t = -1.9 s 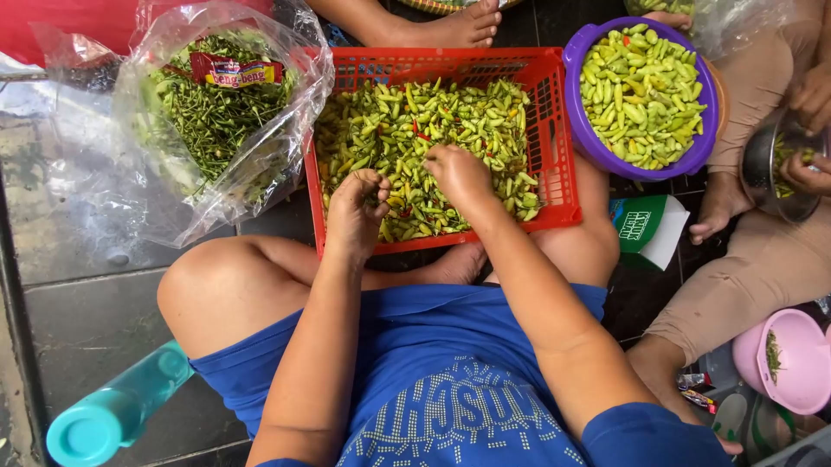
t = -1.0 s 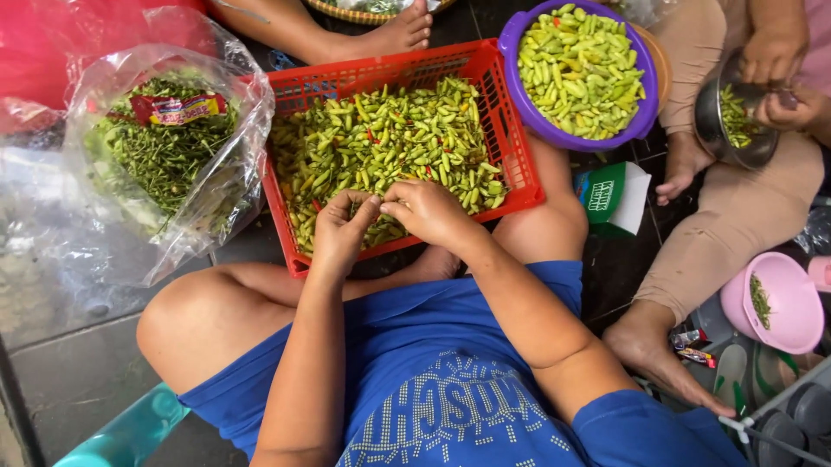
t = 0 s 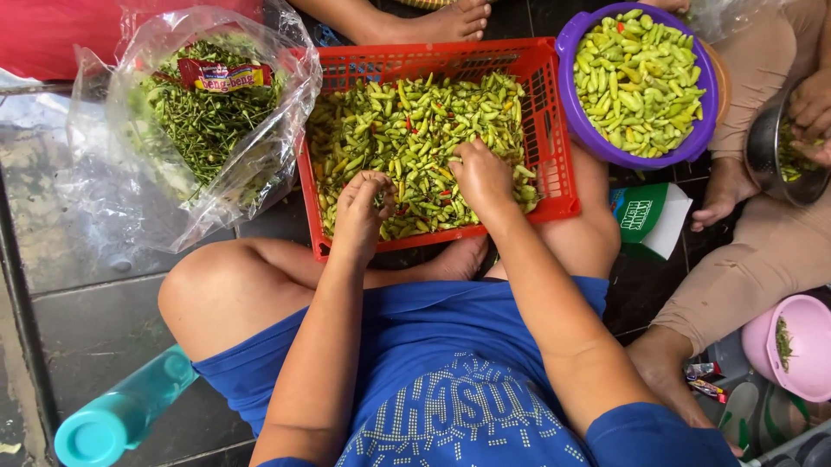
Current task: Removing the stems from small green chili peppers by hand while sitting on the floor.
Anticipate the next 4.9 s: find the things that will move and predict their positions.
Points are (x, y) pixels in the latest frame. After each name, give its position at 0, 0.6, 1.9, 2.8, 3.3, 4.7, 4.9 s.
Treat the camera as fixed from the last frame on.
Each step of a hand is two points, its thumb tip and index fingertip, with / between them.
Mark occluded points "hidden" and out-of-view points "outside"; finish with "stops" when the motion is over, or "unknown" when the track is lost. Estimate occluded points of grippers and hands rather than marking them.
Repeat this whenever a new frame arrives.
left hand: (380, 180)/(388, 186) (418, 194)/(419, 197) (397, 180)/(402, 194) (419, 196)/(420, 207) (424, 200)/(426, 201) (421, 190)/(421, 189) (421, 196)/(423, 201)
right hand: (449, 167)/(455, 157) (430, 177)/(433, 183) (428, 171)/(426, 175) (418, 187)/(411, 174) (430, 182)/(422, 181) (427, 206)/(417, 202) (429, 208)/(418, 208)

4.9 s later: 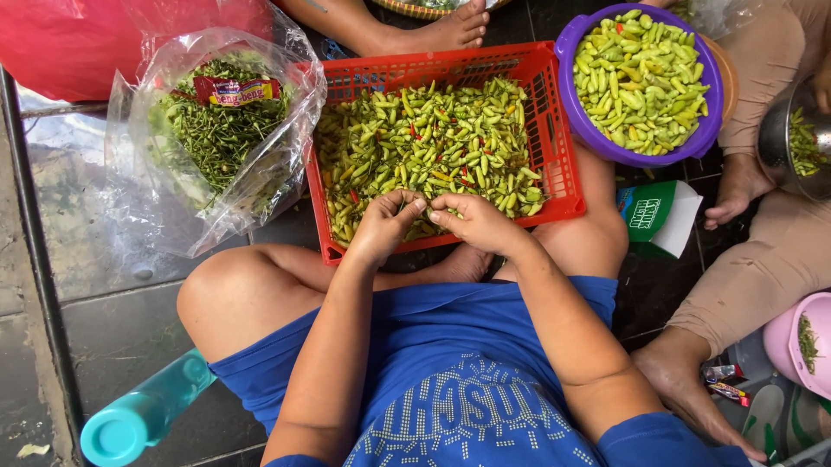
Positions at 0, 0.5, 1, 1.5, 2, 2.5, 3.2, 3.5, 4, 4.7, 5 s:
slender yellow-green chili: hidden hidden hidden hidden (440, 176) (441, 182) (436, 181) (438, 188) (516, 164) hidden hidden
left hand: (424, 201)/(426, 205) (396, 187)/(400, 194) (390, 186)/(390, 189) (389, 193)/(393, 188) (396, 192)/(402, 186) (408, 195)/(418, 192) (431, 200)/(432, 204) (428, 198)/(429, 202) (401, 195)/(406, 200) (421, 188)/(421, 193) (430, 193)/(430, 194)
right hand: (432, 212)/(422, 212) (461, 198)/(452, 195) (686, 48)/(686, 37) (511, 150)/(510, 135) (442, 186)/(448, 176) (446, 186)/(441, 173) (439, 181)/(427, 163) (439, 187)/(431, 175) (510, 164)/(506, 150) (463, 185)/(469, 172) (440, 205)/(434, 187)

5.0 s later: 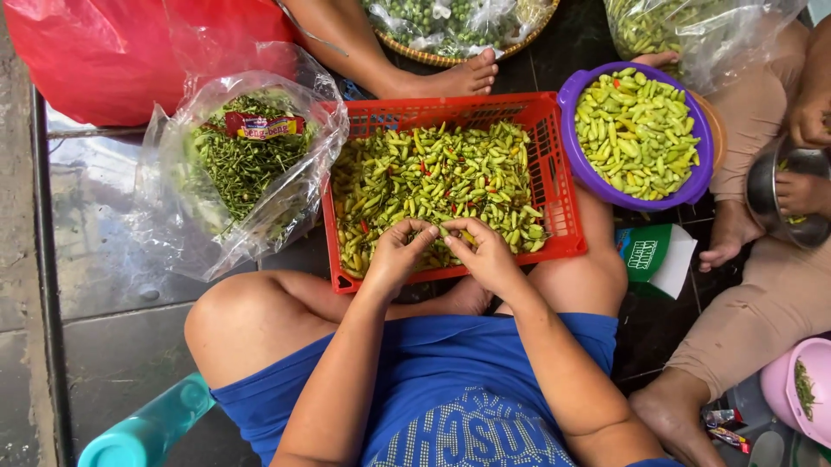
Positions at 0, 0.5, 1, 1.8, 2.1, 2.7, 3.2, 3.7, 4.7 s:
small pale green chili: (443, 232) (443, 240) (473, 190) hidden hidden hidden hidden hidden hidden
small pale green chili: hidden hidden hidden (441, 226) (438, 235) (460, 225) hidden hidden hidden
bunch of green chili stems: hidden hidden hidden hidden hidden (376, 237) (344, 231) (353, 235) (365, 234)
left hand: (437, 229)/(436, 230) (431, 231)/(432, 242) (409, 214)/(413, 221) (429, 228)/(424, 233) (424, 228)/(423, 234) (379, 209)/(381, 214) (341, 213)/(345, 210) (351, 217)/(353, 212) (365, 218)/(368, 211)
right hand: (445, 241)/(440, 223) (445, 239)/(438, 228) (468, 167)/(465, 171) (437, 234)/(433, 220) (432, 241)/(434, 229) (461, 218)/(460, 207) (374, 256)/(383, 261) (415, 232)/(407, 228) (657, 107)/(671, 94)

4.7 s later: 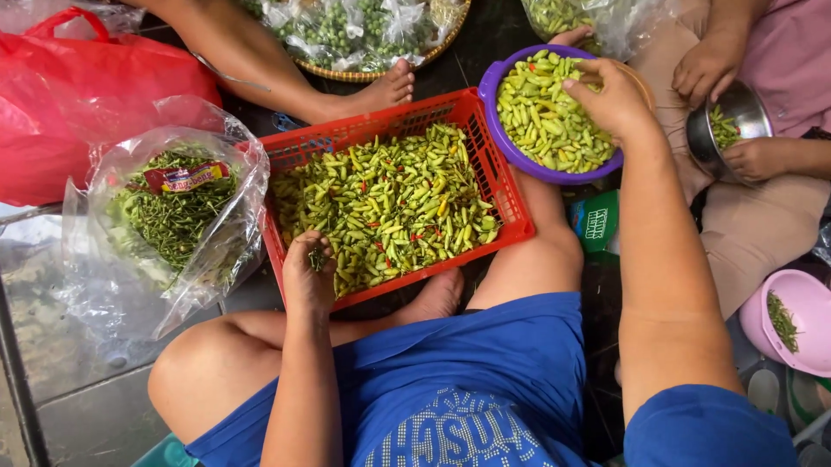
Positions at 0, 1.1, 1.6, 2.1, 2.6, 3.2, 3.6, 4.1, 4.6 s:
bunch of green chili stems: (316, 257) (326, 255) (366, 267) hidden hidden hidden hidden hidden hidden
left hand: (313, 241)/(314, 234) (322, 241)/(326, 233) (353, 242)/(371, 243) (123, 199)/(159, 183) (431, 258)/(440, 244) (465, 250)/(465, 228) (437, 218)/(438, 191) (388, 230)/(380, 203) (399, 245)/(383, 220)
right hand: (566, 82)/(579, 66) (551, 82)/(554, 84) (376, 252)/(373, 248) (438, 228)/(438, 216) (461, 223)/(465, 210) (494, 213)/(491, 198) (483, 218)/(486, 207) (468, 226)/(473, 219) (452, 213)/(449, 208)

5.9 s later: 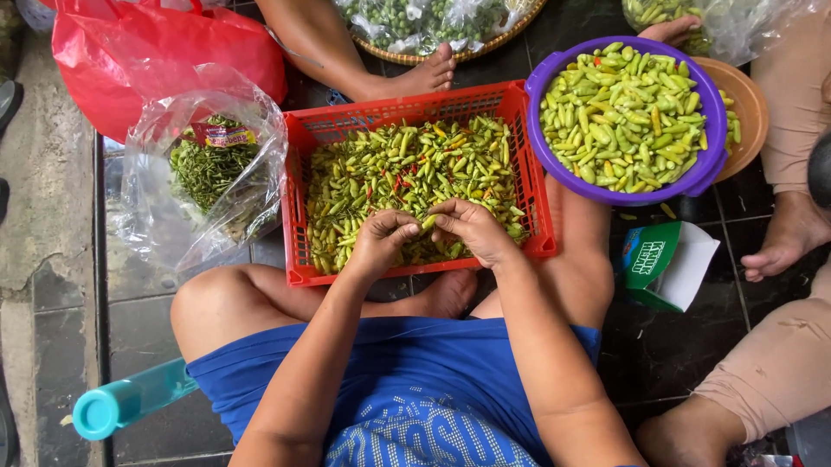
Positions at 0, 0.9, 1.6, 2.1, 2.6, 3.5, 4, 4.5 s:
small pale green chili: hidden hidden hidden (425, 227) (420, 221) (460, 217) (461, 218) hidden
left hand: (420, 227)/(421, 224) (384, 215)/(390, 217) (421, 229)/(413, 230) (410, 228)/(411, 230) (406, 224)/(407, 230) (413, 141)/(394, 127) (415, 187)/(400, 174) (420, 236)/(410, 216)
right hand: (435, 218)/(429, 212) (432, 240)/(435, 236) (433, 240)/(430, 229) (419, 229)/(418, 220) (425, 219)/(421, 214) (454, 196)/(451, 194) (451, 196)/(449, 194) (432, 210)/(427, 210)

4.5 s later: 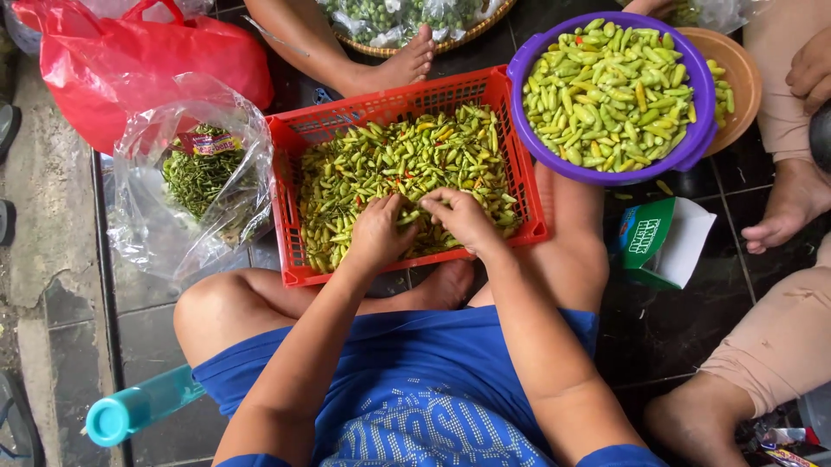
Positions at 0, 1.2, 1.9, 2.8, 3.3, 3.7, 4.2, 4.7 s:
plump pale green chili: hidden hidden hidden (409, 198) (442, 186) hidden hidden hidden
small green chili: hidden hidden hidden hidden hidden (424, 220) (413, 214) (399, 215)
left hand: (416, 228)/(406, 209) (416, 214)/(418, 221) (353, 215)/(358, 206) (402, 217)/(406, 222) (384, 214)/(387, 215) (357, 211)/(362, 212) (396, 217)/(389, 215) (387, 211)/(387, 220)
right hand: (426, 201)/(421, 202) (429, 196)/(428, 204) (414, 200)/(400, 198) (407, 199)/(406, 202) (444, 172)/(437, 174) (416, 230)/(418, 226) (407, 220)/(405, 206) (400, 218)/(398, 210)

